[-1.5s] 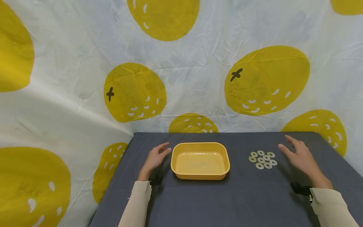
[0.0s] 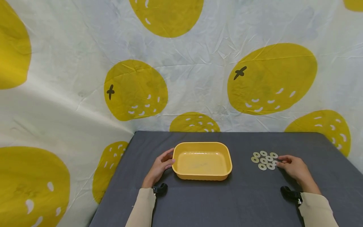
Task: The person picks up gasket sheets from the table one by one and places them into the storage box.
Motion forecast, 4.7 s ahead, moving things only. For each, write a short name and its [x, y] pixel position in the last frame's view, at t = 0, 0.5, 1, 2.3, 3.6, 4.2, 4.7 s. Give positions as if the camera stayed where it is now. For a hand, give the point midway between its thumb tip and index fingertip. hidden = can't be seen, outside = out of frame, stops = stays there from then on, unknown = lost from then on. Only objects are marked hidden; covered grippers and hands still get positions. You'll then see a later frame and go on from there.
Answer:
round metal gasket: [276, 163] [276, 163] [276, 163] [278, 162] [263, 152] [255, 153] [249, 154]
right hand: [283, 161] [282, 162] [282, 164] [282, 162] [267, 154] [258, 155] [251, 155]

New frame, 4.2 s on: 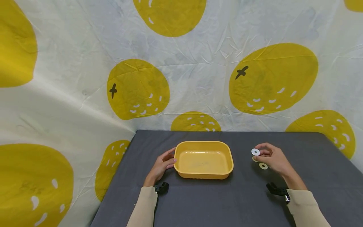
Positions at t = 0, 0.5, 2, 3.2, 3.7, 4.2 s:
round metal gasket: [256, 152] [250, 153] [230, 149] [207, 148] [195, 150] [190, 150]
right hand: [259, 154] [252, 154] [233, 150] [210, 150] [199, 152] [193, 152]

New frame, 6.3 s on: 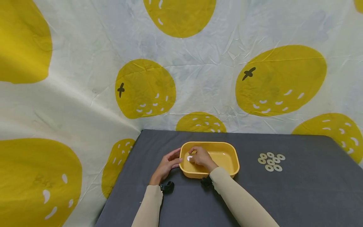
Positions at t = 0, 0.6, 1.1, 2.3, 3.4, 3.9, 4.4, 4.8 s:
right hand: [193, 159] [196, 155] [219, 148] [283, 152] unknown

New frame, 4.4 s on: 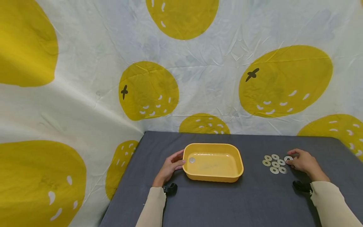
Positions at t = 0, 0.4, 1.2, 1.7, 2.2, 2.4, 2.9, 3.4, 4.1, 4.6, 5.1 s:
round metal gasket: [288, 158] [291, 158] [279, 151] [269, 150] [260, 150] [257, 150] [252, 147] [247, 147] [239, 145] [230, 146] [220, 149]
right hand: [294, 159] [294, 158] [283, 153] [272, 152] [263, 153] [260, 152] [255, 149] [251, 149] [242, 147] [233, 148] [223, 152]

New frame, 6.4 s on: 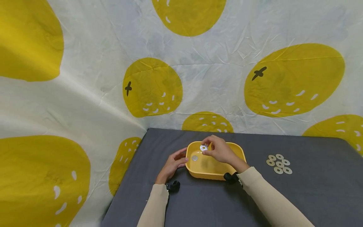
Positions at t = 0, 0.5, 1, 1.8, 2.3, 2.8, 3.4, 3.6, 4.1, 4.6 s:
round metal gasket: [204, 148] [205, 144] [202, 147] [201, 154] [201, 155] [201, 155] [202, 159] stops
right hand: [206, 150] [207, 146] [205, 148] [203, 156] [203, 157] [203, 157] [204, 156] [206, 150] [230, 133] [269, 140]

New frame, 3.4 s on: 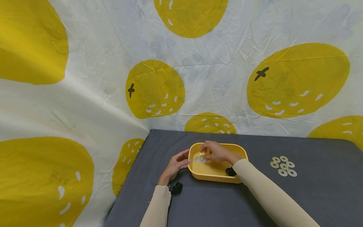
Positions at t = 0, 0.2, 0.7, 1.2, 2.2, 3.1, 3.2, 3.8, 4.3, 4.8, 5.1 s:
round metal gasket: [290, 165] [290, 165] [290, 165] [290, 165] [290, 165] [291, 164] [291, 164] [293, 162] [292, 158] [288, 155] [286, 154]
right hand: [206, 157] [209, 151] [233, 134] [272, 141] [295, 160] [296, 164] [296, 164] [295, 162] [295, 160] [290, 158] [288, 157]

